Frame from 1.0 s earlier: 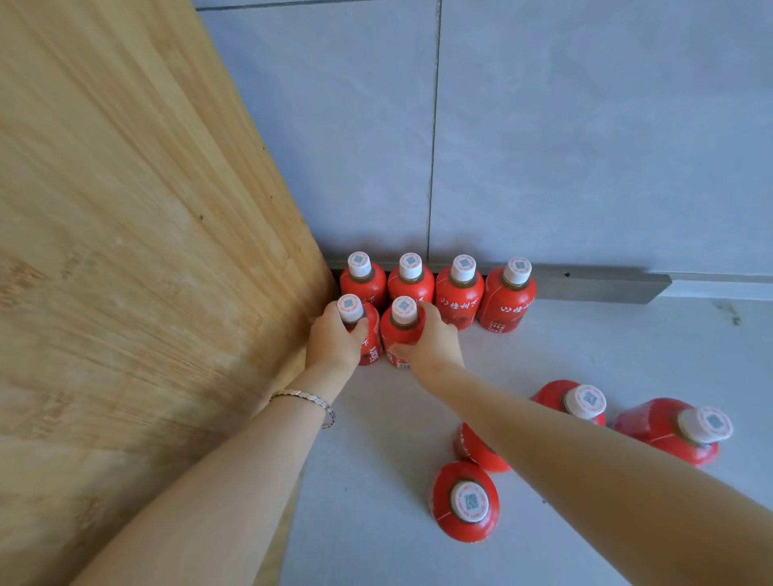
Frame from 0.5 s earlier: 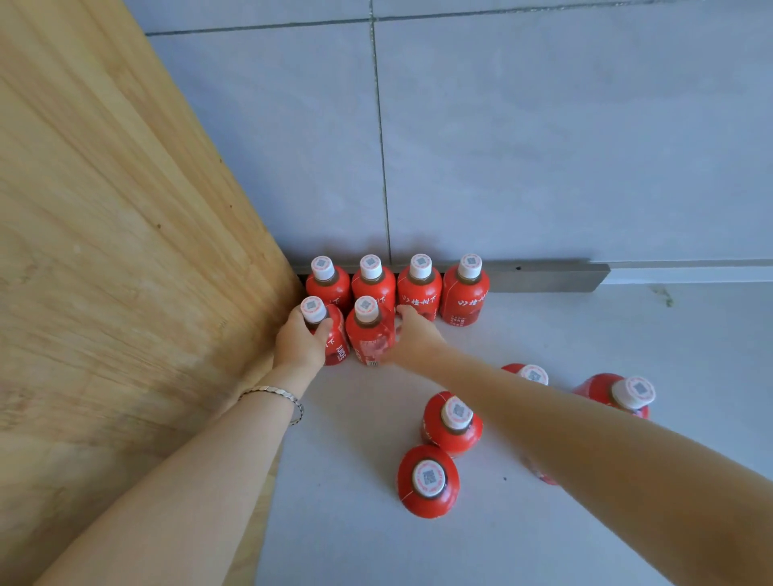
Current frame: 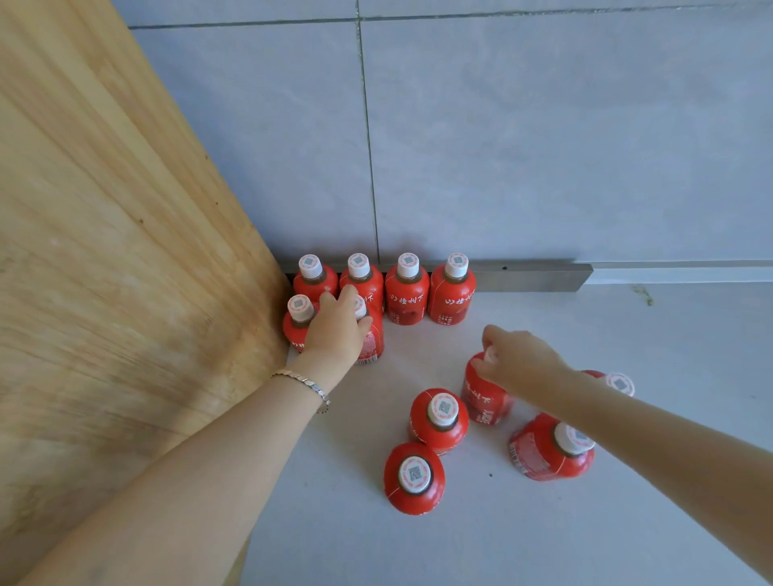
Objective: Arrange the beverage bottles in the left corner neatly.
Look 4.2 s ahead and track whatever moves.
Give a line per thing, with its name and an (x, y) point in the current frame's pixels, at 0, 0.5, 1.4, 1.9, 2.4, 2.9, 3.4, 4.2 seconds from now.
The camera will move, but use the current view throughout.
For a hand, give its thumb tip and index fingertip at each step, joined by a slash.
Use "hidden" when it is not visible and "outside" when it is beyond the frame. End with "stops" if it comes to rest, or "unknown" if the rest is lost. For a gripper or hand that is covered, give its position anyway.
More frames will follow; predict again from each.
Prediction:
red bottle with white cap: (487, 388) (403, 331) stops
red bottle with white cap: (437, 420) (437, 420) (455, 332) stops
red bottle with white cap: (414, 477) (414, 477) (414, 477) (415, 483) (326, 378) (321, 373) (315, 368) (315, 368)
red bottle with white cap: (551, 448) (551, 448) (551, 448) (560, 471) (368, 386) (367, 375) (394, 387) (387, 379)
red bottle with white cap: (600, 385) (600, 385) (600, 385) (600, 385) (600, 385) (600, 385) (600, 385) (427, 376)
left hand: (368, 314)/(352, 298) (365, 318)/(350, 302) (387, 416)/(380, 415) (422, 457)/(403, 445) (333, 369)/(318, 357) (333, 368)/(320, 344) (389, 379)/(376, 342) (382, 359)/(375, 336)
right hand: (474, 355)/(486, 345) (402, 322)/(419, 304) (466, 328)/(463, 307) (534, 426)/(543, 414) (372, 360)/(380, 338) (364, 388)/(391, 340) (578, 372)/(577, 349) (418, 373)/(434, 341)

